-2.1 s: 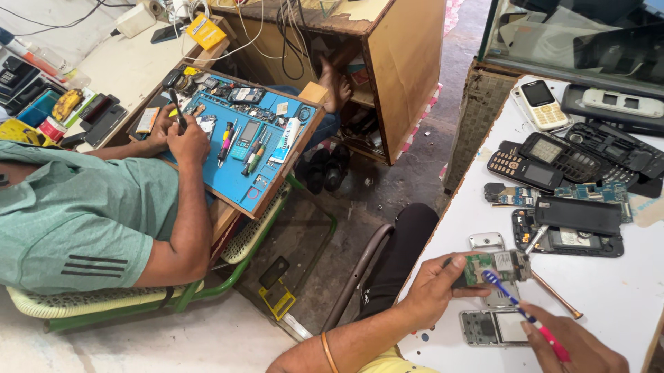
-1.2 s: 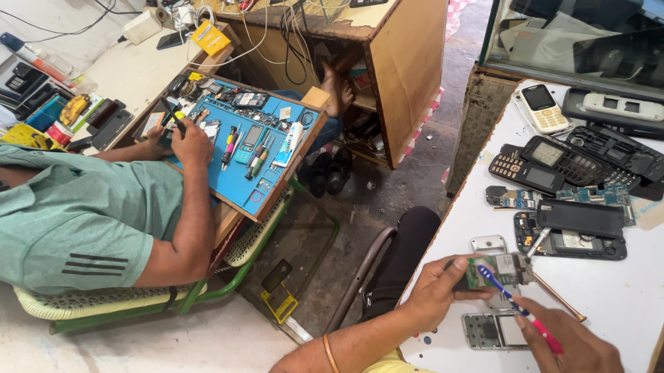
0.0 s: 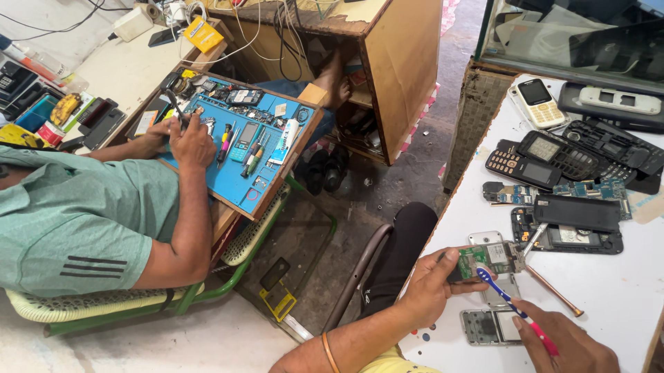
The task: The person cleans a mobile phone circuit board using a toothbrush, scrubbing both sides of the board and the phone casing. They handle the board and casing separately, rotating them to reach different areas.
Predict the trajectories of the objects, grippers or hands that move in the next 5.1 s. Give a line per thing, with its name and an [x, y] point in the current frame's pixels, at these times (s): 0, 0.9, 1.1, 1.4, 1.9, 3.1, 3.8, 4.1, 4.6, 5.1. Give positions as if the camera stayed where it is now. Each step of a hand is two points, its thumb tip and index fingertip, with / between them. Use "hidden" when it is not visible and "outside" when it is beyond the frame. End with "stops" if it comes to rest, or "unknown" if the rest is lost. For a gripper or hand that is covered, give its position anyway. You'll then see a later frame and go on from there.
green phone circuit board: [482, 261] [478, 257] [479, 259] [479, 261] [483, 268] [484, 264] [494, 277] [489, 267] [493, 269] [495, 278]
blue and pink toothbrush: [518, 311] [505, 304] [517, 290] [523, 285] [523, 282] [537, 307] [527, 302] [515, 315] stops
left hand: [451, 250]/[476, 253] [444, 249]/[470, 251] [447, 250]/[472, 252] [456, 253]/[476, 248] [463, 265]/[485, 258] [462, 261]/[483, 256] [470, 269]/[491, 267] [459, 259]/[484, 256] [462, 261]/[488, 259] [465, 264]/[492, 267]
right hand: [521, 323]/[518, 299] [509, 321]/[509, 294] [525, 309]/[522, 286] [534, 304]/[531, 283] [531, 308]/[530, 286] [539, 317]/[541, 296] [528, 316]/[526, 291] [510, 323]/[513, 307] [512, 320]/[513, 303] [513, 318]/[515, 302]

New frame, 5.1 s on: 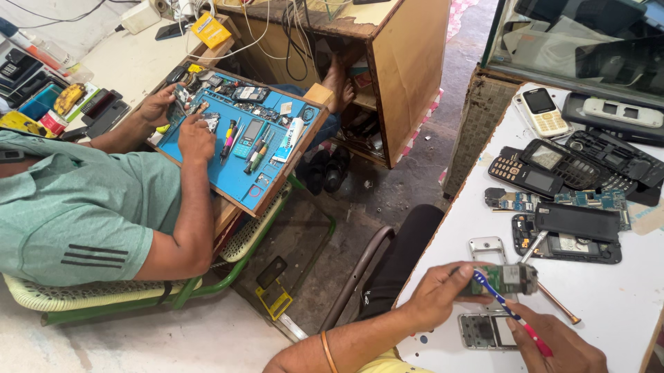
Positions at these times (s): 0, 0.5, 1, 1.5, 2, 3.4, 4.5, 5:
green phone circuit board: [497, 280] [498, 278] [499, 280] [498, 283] [487, 269] [489, 269] [477, 260] [481, 257]
blue and pink toothbrush: [513, 314] [511, 316] [516, 313] [534, 305] [518, 311] [541, 306] [499, 316] [582, 256]
left hand: [467, 266]/[493, 269] [465, 263]/[493, 267] [468, 264]/[495, 268] [467, 267]/[494, 271] [453, 253]/[481, 258] [460, 261]/[487, 258] [445, 247]/[472, 249] [463, 241]/[479, 246]
right hand: [512, 321]/[514, 304] [517, 326]/[516, 311] [521, 322]/[519, 307] [533, 315]/[535, 295] [516, 320]/[518, 305] [542, 315]/[547, 293] [507, 330]/[501, 305] [579, 278]/[576, 251]

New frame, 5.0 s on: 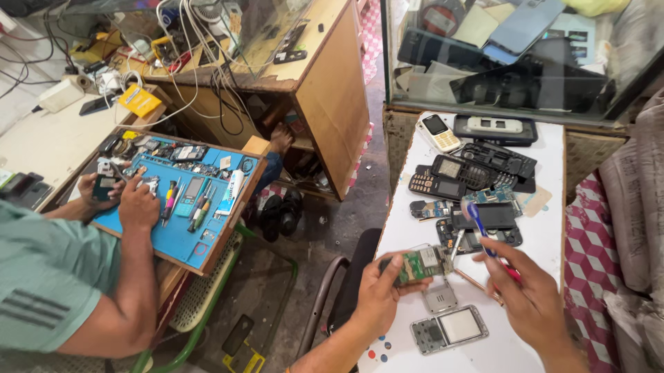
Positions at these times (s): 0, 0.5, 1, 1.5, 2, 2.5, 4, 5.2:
green phone circuit board: [415, 265] [418, 244] [418, 245] [422, 249] [430, 246] [431, 245] [416, 244] [418, 243]
blue and pink toothbrush: [490, 247] [457, 238] [460, 234] [454, 237] [456, 233] [457, 231] [439, 242] hidden
left hand: [397, 254]/[413, 255] [405, 234]/[401, 216] [408, 236]/[404, 220] [413, 240]/[410, 224] [426, 254]/[417, 221] [429, 259]/[428, 230] [415, 243]/[417, 243] [423, 246]/[420, 234]
right hand: [491, 266]/[485, 243] [457, 248]/[449, 235] [445, 259]/[449, 228] [435, 271]/[444, 230] [439, 268]/[448, 233] [438, 269]/[447, 231] [430, 266]/[435, 250] outside

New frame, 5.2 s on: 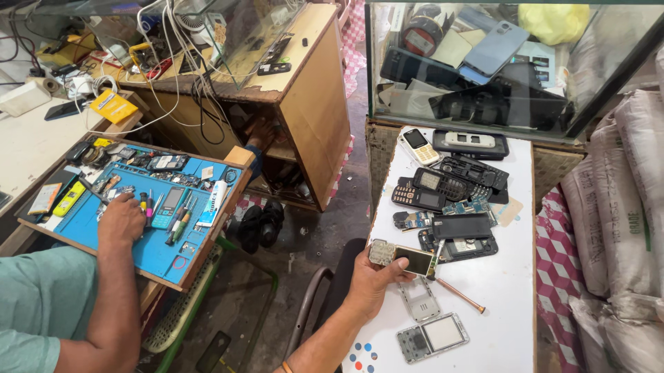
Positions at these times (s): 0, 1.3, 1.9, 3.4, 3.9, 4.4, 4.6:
green phone circuit board: [402, 258] [412, 265] [415, 268] [412, 260] [413, 257] [396, 242] [394, 241]
left hand: [406, 261]/[403, 248] [413, 278]/[396, 227] [416, 284]/[398, 233] [408, 271]/[408, 242] [413, 274]/[415, 251] [389, 250]/[401, 239] [388, 248]/[400, 237]
right hand: [637, 239]/[640, 219] [434, 284]/[437, 253] [427, 293]/[437, 257] [422, 292]/[433, 255] [420, 291]/[430, 256] [420, 288]/[428, 258] [423, 285]/[429, 259]

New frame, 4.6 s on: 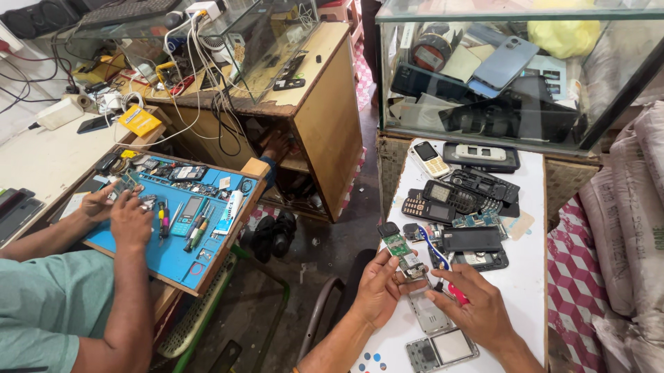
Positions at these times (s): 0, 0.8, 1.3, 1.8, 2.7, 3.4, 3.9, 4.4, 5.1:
green phone circuit board: [402, 252] [414, 265] [424, 278] [432, 295] [415, 303] [418, 290] [416, 290] [419, 293] [393, 262]
blue and pink toothbrush: [443, 263] [446, 265] [448, 264] [457, 278] [438, 286] [450, 273] stops
left hand: [395, 258]/[408, 248] [409, 276]/[406, 252] [421, 297]/[413, 256] [311, 266]/[286, 223] [180, 211]/[186, 205] [398, 278]/[374, 242] [416, 294]/[420, 287] [415, 294]/[420, 286] [387, 270]/[395, 265]
right hand: [430, 297]/[437, 271] [428, 305]/[438, 271] [433, 304]/[445, 274] [444, 322]/[456, 290] [424, 323]/[435, 292] [430, 315]/[441, 280] [430, 315]/[441, 279] [443, 300]/[450, 282] [455, 289]/[453, 264]

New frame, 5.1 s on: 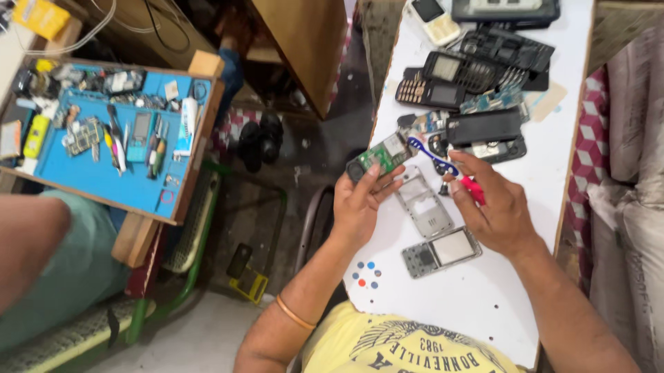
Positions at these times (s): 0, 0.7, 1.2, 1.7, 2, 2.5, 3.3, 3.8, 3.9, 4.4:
green phone circuit board: [380, 159] [386, 161] [380, 160] [382, 164] [388, 167] [392, 164] [376, 160] [382, 160] [388, 167] [390, 165]
blue and pink toothbrush: [450, 170] [434, 175] [433, 178] [430, 181] [419, 188] [413, 189] [427, 180] [413, 190] [419, 186] [411, 194]
left hand: [373, 169]/[383, 162] [368, 171]/[393, 161] [357, 171]/[381, 161] [356, 169]/[385, 161] [352, 170]/[390, 165] [357, 169]/[393, 163] [341, 164]/[381, 159] [348, 168]/[384, 163] [356, 174]/[391, 167] [358, 173]/[392, 169]
right hand: [453, 184]/[454, 154] [440, 186]/[437, 164] [441, 188]/[433, 168] [430, 192]/[430, 172] [423, 196]/[421, 178] [421, 198]/[418, 183] [430, 191]/[427, 175] [423, 200]/[416, 186] [425, 196]/[420, 181] [421, 208]/[414, 192]

